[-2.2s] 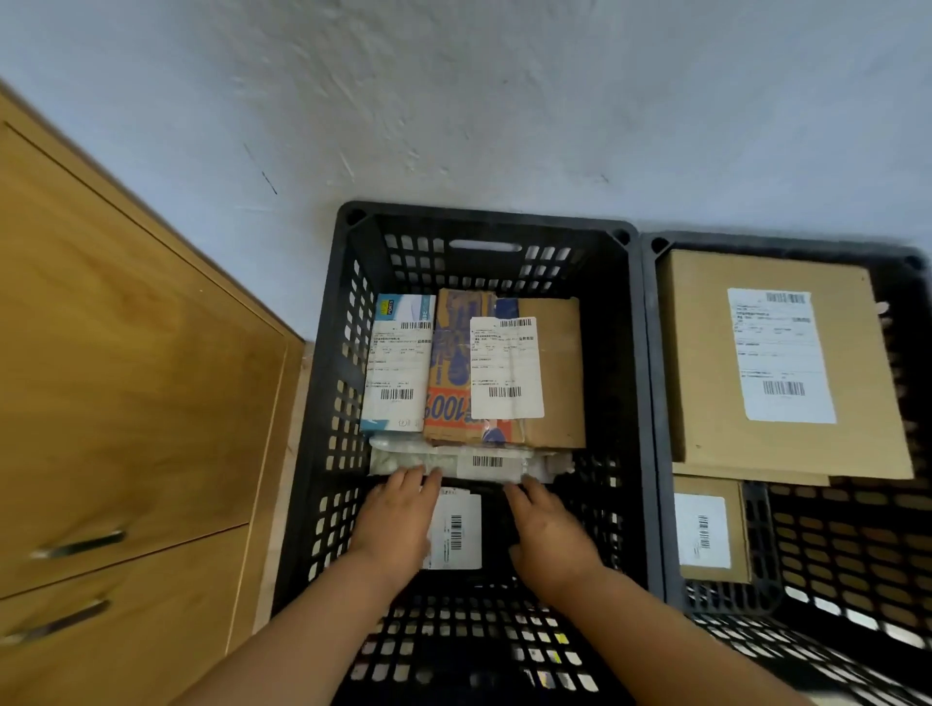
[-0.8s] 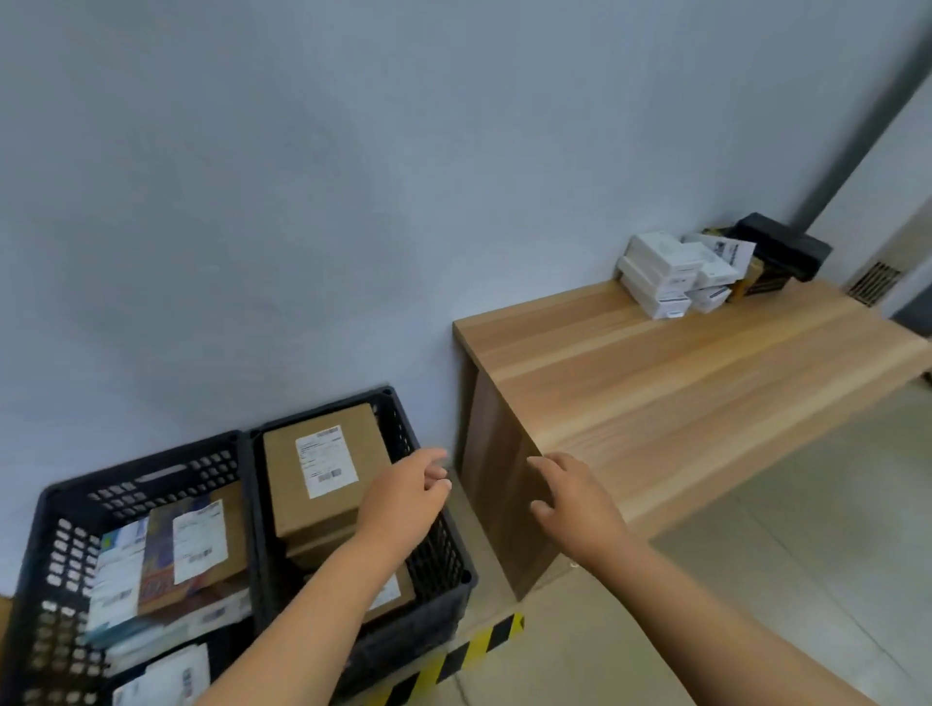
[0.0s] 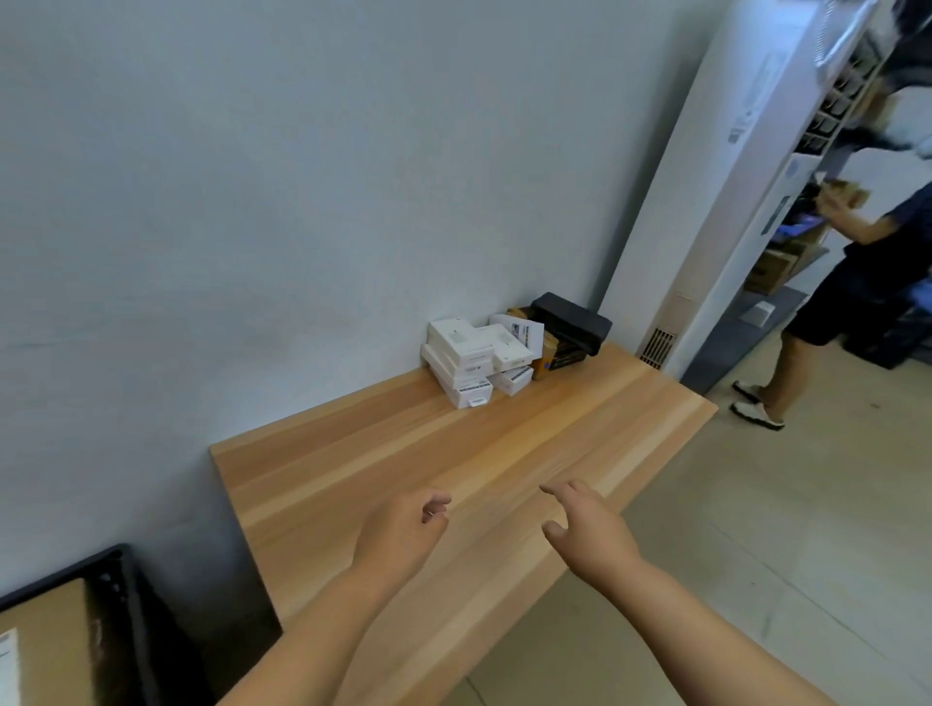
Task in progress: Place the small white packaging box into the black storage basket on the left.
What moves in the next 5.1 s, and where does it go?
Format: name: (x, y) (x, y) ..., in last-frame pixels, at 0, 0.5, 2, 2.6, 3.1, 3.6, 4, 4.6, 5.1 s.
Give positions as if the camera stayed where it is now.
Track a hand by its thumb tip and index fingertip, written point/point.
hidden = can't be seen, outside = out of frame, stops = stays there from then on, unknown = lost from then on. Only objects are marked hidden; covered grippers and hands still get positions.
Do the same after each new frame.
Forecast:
small white packaging box: (460, 342) (460, 342) (462, 342) (446, 245) (442, 186) (443, 193) (441, 185) (432, 211) (375, 290)
left hand: (443, 509)/(454, 496) (501, 404)/(505, 397) (476, 337)/(470, 337) (464, 260)/(443, 237) (450, 198)/(455, 169) (469, 186)/(460, 151) (466, 182)/(452, 139) (466, 224)/(451, 203) (417, 318)/(408, 289)
right hand: (547, 515)/(539, 476) (578, 409)/(572, 386) (498, 344)/(490, 345) (497, 240)/(489, 239) (502, 192)/(495, 167) (509, 182)/(497, 153) (502, 195)/(492, 177) (497, 218)/(489, 201) (451, 286)/(438, 269)

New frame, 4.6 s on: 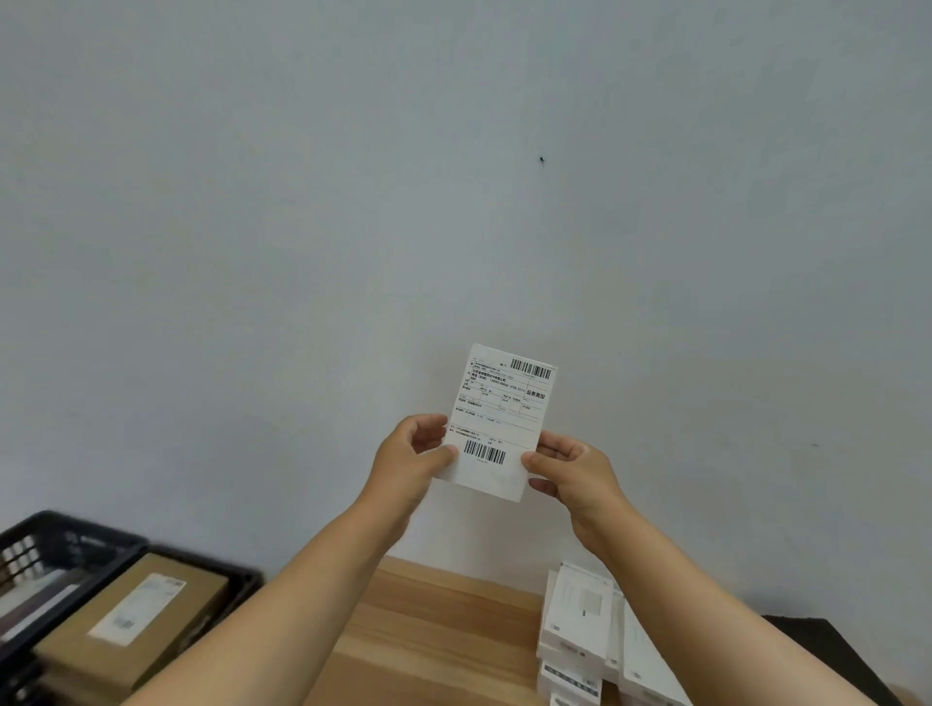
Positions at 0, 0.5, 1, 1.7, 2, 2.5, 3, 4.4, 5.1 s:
small white packaging box: (495, 422) (346, 489) outside outside outside outside outside outside outside
left hand: (451, 452)/(448, 421) (295, 532)/(309, 495) outside outside outside outside outside outside outside
right hand: (522, 459)/(521, 434) (387, 517)/(386, 490) outside outside outside outside outside outside outside

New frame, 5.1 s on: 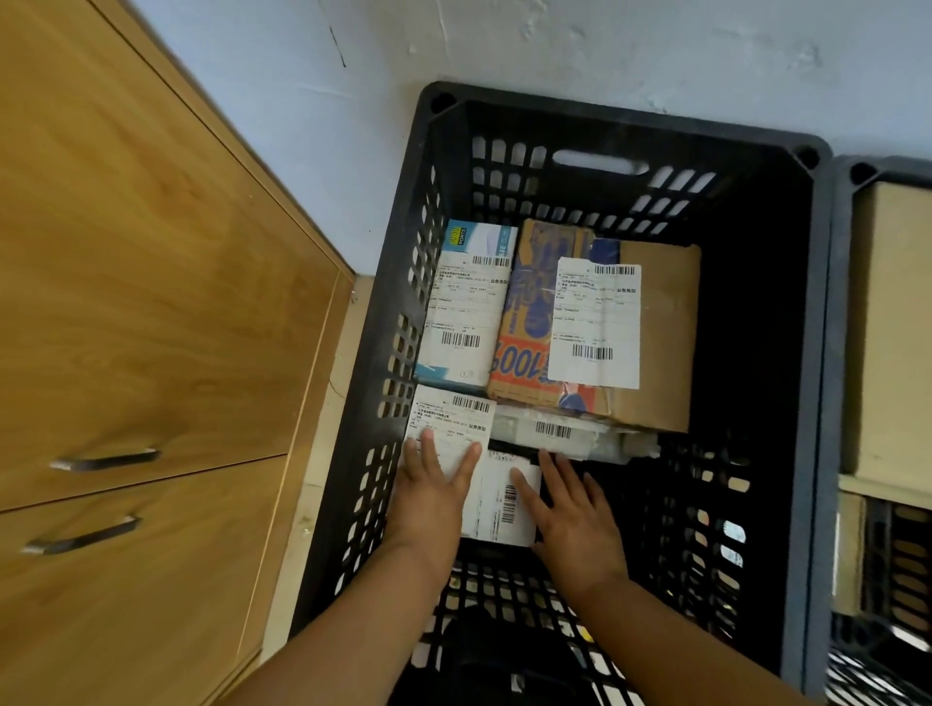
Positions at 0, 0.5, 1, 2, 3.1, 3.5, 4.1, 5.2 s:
left hand: (441, 507)/(473, 433) (461, 530)/(473, 478) outside unknown
right hand: (541, 601)/(522, 502) (613, 539)/(581, 458) outside unknown

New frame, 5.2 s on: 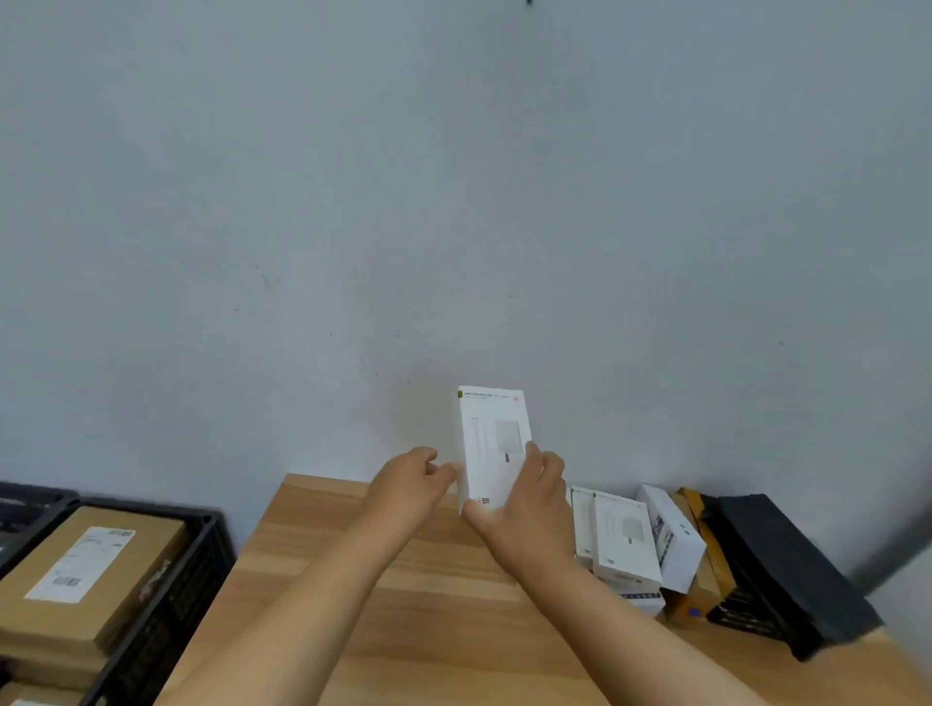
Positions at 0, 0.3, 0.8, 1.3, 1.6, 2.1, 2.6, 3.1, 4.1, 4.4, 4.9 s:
small white packaging box: (492, 447) (479, 403) (479, 364) (486, 364) (483, 356) (468, 376) (345, 464) outside outside outside outside
left hand: (453, 459)/(435, 444) (448, 419)/(449, 421) (434, 379)/(442, 358) (430, 335)/(447, 322) (440, 371)/(424, 299) (413, 399)/(423, 349) (282, 505)/(295, 445) outside outside outside outside
right hand: (466, 500)/(528, 442) (452, 467)/(521, 397) (524, 376)/(505, 362) (536, 357)/(511, 346) (525, 379)/(531, 348) (499, 410)/(495, 383) (383, 487)/(376, 467) outside outside outside outside

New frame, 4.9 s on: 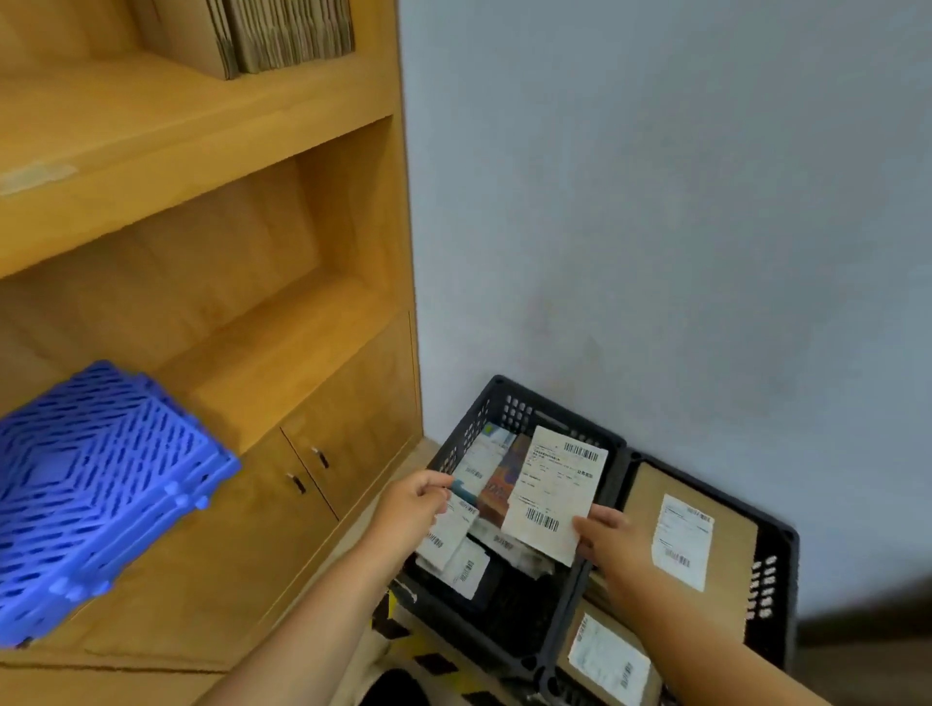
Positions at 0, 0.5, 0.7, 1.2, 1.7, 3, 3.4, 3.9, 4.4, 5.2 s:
small white packaging box: (555, 493) (498, 520) (489, 528) (479, 545) (478, 547) (483, 535) (483, 535) hidden hidden hidden
left hand: (440, 491)/(457, 480) (428, 501)/(441, 500) (441, 522)/(451, 517) (439, 554)/(466, 536) (437, 560)/(465, 543) (544, 489)/(569, 477) (731, 625)/(774, 621) outside unknown
right hand: (575, 524)/(575, 514) (511, 547)/(517, 542) (498, 553)/(502, 546) (487, 570)/(488, 564) (493, 570)/(494, 557) (615, 540)/(611, 530) outside unknown

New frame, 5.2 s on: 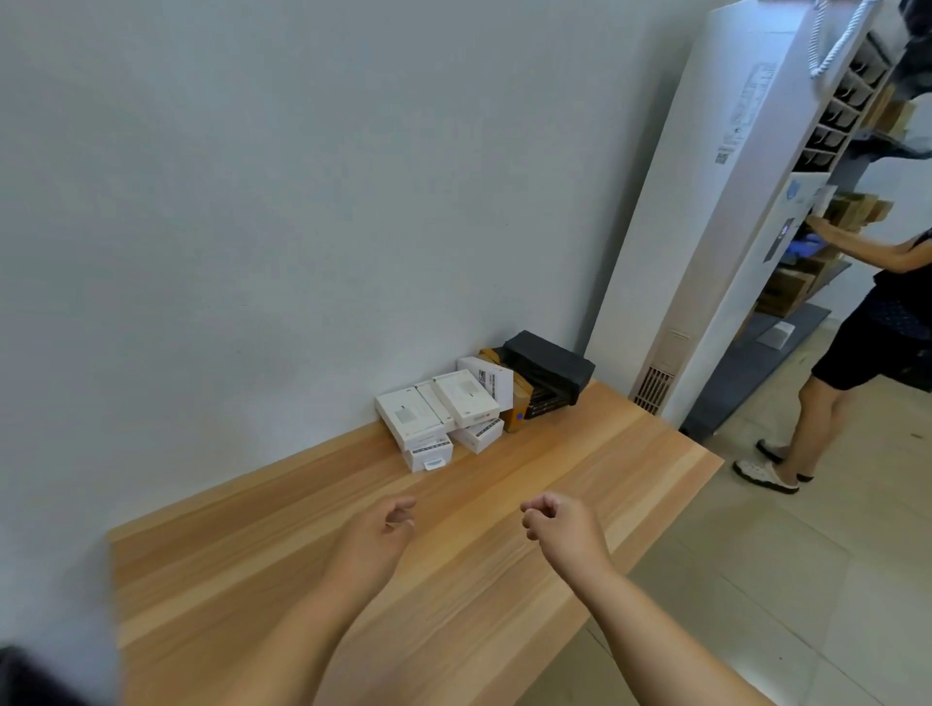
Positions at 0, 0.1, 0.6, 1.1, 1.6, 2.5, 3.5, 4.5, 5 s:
small white packaging box: (466, 396) (466, 396) (466, 396) (466, 396) (455, 392) (403, 363) (366, 289) (357, 282) (343, 343)
left hand: (409, 525)/(420, 501) (402, 513)/(412, 491) (429, 453)/(435, 434) (455, 442)/(459, 422) (437, 454)/(436, 440) (377, 352)/(378, 341) (322, 282)/(334, 266) (375, 301)/(307, 286) (356, 367)/(348, 341)
right hand: (532, 512)/(517, 510) (517, 490)/(503, 490) (503, 411)/(494, 408) (475, 403)/(485, 386) (451, 407)/(478, 382) (457, 377)/(425, 317) (442, 262)/(423, 271) (420, 298)/(420, 287) (404, 354)/(396, 339)

